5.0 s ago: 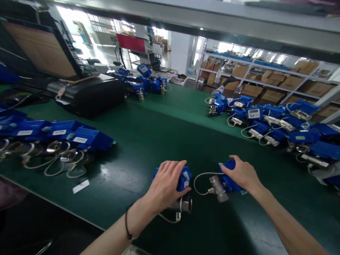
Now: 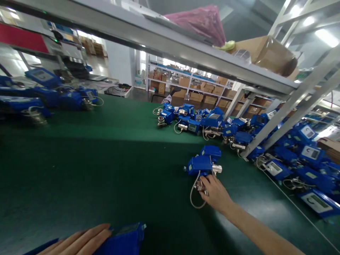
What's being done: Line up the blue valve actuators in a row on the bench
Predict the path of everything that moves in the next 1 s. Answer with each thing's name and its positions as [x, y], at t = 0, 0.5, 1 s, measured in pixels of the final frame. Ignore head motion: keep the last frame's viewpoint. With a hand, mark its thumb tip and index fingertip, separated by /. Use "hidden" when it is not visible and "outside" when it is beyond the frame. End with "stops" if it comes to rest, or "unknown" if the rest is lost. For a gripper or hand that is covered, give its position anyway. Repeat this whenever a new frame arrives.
blue valve actuator with grey cable: [201, 168] [195, 207] [192, 214]
right hand: [203, 193]/[199, 179] [198, 222]/[193, 184] [162, 221]/[161, 200]

